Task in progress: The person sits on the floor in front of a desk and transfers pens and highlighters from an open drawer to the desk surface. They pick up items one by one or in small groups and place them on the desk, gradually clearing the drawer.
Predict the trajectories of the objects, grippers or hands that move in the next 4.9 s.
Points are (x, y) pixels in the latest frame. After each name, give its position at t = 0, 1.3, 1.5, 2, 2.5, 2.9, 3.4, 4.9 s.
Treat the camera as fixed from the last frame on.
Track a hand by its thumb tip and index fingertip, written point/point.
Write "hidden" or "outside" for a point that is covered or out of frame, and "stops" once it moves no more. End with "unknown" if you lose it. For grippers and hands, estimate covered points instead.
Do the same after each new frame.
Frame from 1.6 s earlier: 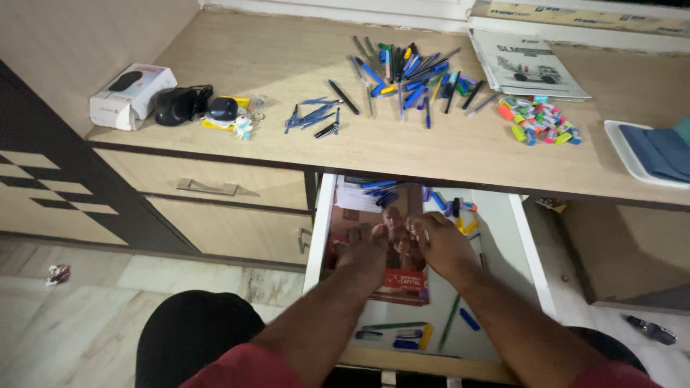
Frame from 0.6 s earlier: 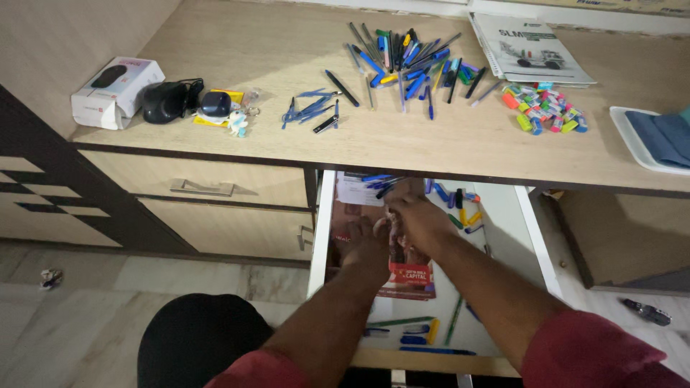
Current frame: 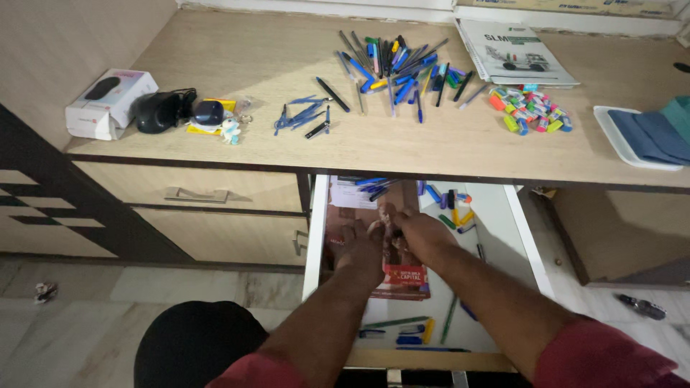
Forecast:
pen with dark cap: (392, 219) (422, 95) (429, 89) (434, 94) stops
black pen cap: (376, 195) (376, 195) (376, 195) (376, 195) (376, 195) (379, 191) (380, 195) (424, 130)
left hand: (375, 272)/(376, 222) (376, 269)/(378, 218) (373, 270)/(378, 217) (376, 263)/(377, 220) (378, 279)/(377, 218) (380, 270)/(373, 222) (378, 261)/(372, 219) (396, 234)/(392, 198)
right hand: (396, 224)/(400, 225) (428, 124)/(423, 109) (427, 121)/(424, 98) (418, 179)/(415, 150) (402, 247)/(390, 232) (394, 219)/(383, 201) (388, 215)/(379, 199) (425, 151)/(421, 132)

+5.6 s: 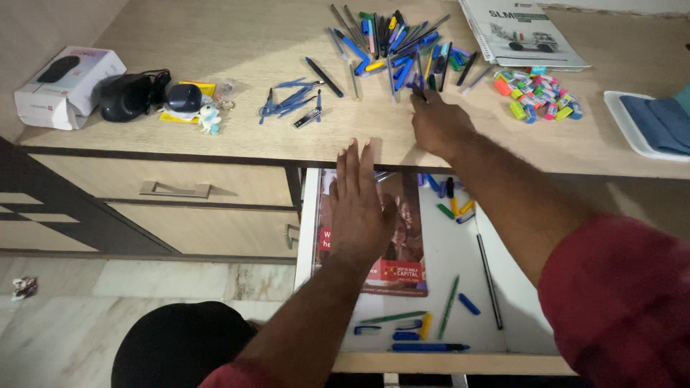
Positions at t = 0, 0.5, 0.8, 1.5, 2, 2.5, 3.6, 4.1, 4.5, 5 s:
green pen: (448, 306) (448, 306) (448, 306) (448, 306) (451, 311) (431, 265) (411, 167) (377, 98) (372, 79) (379, 71)
left hand: (387, 198)/(367, 144) (389, 210)/(383, 155) (383, 209)/(384, 162) (408, 276)/(406, 275) (430, 261)/(428, 272) (383, 269)/(403, 236) (396, 205)/(409, 187) (384, 133)/(380, 105) (382, 106)/(367, 89) (380, 98)/(377, 74)
right hand: (415, 121)/(415, 99) (412, 151)/(409, 111) (421, 214)/(417, 190) (453, 272)/(450, 261) (446, 280)/(447, 273) (433, 238)/(435, 236) (424, 233)/(428, 207) (411, 235)/(406, 221) (402, 242)/(398, 205) (398, 244)/(394, 228)

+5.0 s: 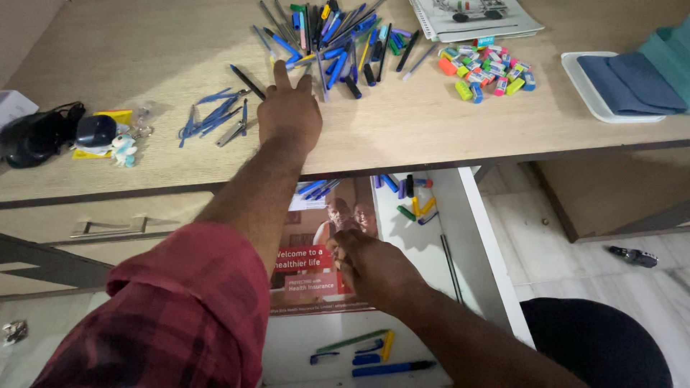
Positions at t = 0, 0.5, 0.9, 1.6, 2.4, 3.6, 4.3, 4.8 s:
green pen: (305, 73) (305, 77) (297, 90) stops
green pen: (353, 341) (353, 341) (353, 341) (353, 341) (353, 341) (381, 291) (376, 245) (399, 137)
left hand: (311, 103)/(304, 78) (311, 119)/(302, 88) (336, 191)/(320, 142) (350, 271)/(361, 231) (358, 298)/(370, 286) (370, 315)/(367, 306) (352, 256)/(358, 244) (330, 233)/(290, 183)
right hand: (342, 266)/(339, 247) (348, 258)/(341, 253) (354, 262)/(352, 257) (387, 262)/(387, 254) (425, 332)/(436, 317) (402, 294)/(407, 293) (390, 240)/(389, 237) (425, 153)/(427, 146)

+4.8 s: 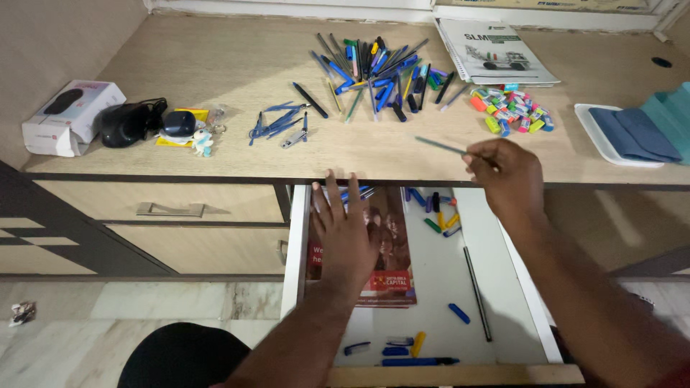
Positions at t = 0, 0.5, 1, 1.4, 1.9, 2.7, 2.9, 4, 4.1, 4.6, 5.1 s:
green pen: (444, 147) (406, 117) (393, 103) (397, 108) stops
red brochures with white paper: (360, 244) (360, 244) (360, 244) (360, 244) (360, 244) (362, 244) (361, 243) (401, 258) (400, 260) (442, 237) (459, 284)
left hand: (381, 220)/(354, 174) (383, 227)/(354, 175) (383, 224)/(353, 173) (373, 222)/(360, 171) (374, 242)/(345, 201) (370, 270)/(335, 231) (368, 270)/(347, 240) (371, 241)/(350, 226) (368, 235)/(344, 221) (375, 236)/(371, 235) (383, 232)/(383, 223)
right hand: (466, 160)/(467, 155) (422, 128)/(424, 125) (408, 121)/(407, 110) (405, 186)/(409, 167) (417, 265)/(417, 257) (405, 268)/(409, 265) (401, 273)/(410, 257) (449, 247)/(433, 218) (453, 251)/(438, 220) (583, 249)/(507, 246) (484, 330)/(486, 311)

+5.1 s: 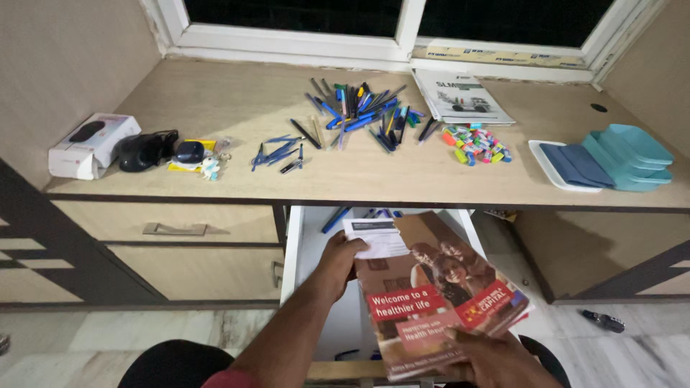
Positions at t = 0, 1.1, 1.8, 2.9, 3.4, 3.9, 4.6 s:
red brochures with white paper: (433, 289) (599, 131) (527, 93) (471, 103) stops
bunch of colored pen caps: (416, 225) (416, 225) (416, 225) (416, 225) (416, 225) (405, 224) (395, 218)
left hand: (367, 243)/(367, 236) (360, 249)/(357, 197) (354, 242)/(355, 193) (353, 239)/(356, 193) (350, 234)/(352, 200) (356, 273)/(354, 252) (363, 274)/(360, 242)
right hand: (454, 326)/(457, 313) (629, 163)/(610, 161) (547, 89)/(533, 89) (487, 141)/(477, 139) (398, 271)/(393, 263) (410, 243)/(406, 221) (387, 229)/(388, 205)

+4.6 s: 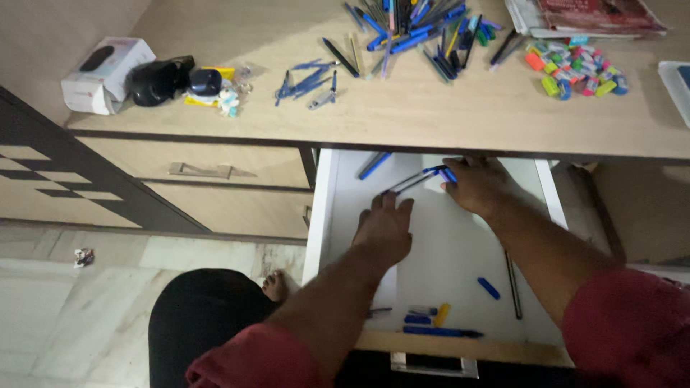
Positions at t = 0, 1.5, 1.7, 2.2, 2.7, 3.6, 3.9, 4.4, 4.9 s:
white drawer with wooden front: (437, 248) (437, 248) (437, 248) (437, 248) (437, 248) (437, 248) (441, 249) (431, 226) (433, 227)
bunch of colored pen caps: (453, 175) (461, 231) (459, 228) (460, 230) (447, 250) (434, 254) (434, 254) (432, 234) (423, 231)
pair of blue and dark pens: (374, 165) (374, 165) (374, 165) (391, 197) (408, 229) (416, 241) (419, 233) (403, 212) (406, 222)
pair of clear pens with blue caps: (410, 182) (411, 289) stops
left hand: (408, 238)/(407, 201) (440, 174)/(435, 152) (463, 176)/(478, 155) (472, 209)/(488, 183) (424, 236)/(434, 217) (415, 257)/(417, 232) (411, 274)/(417, 231) (395, 236)/(397, 207) (395, 239)/(398, 217)
right hand: (440, 186)/(445, 156) (457, 224)/(465, 181) (458, 213)/(479, 175) (468, 222)/(476, 198) (437, 231)/(439, 232) (489, 258)/(486, 250) (485, 232)/(481, 231) (454, 235)/(445, 212) (439, 226)/(430, 198)

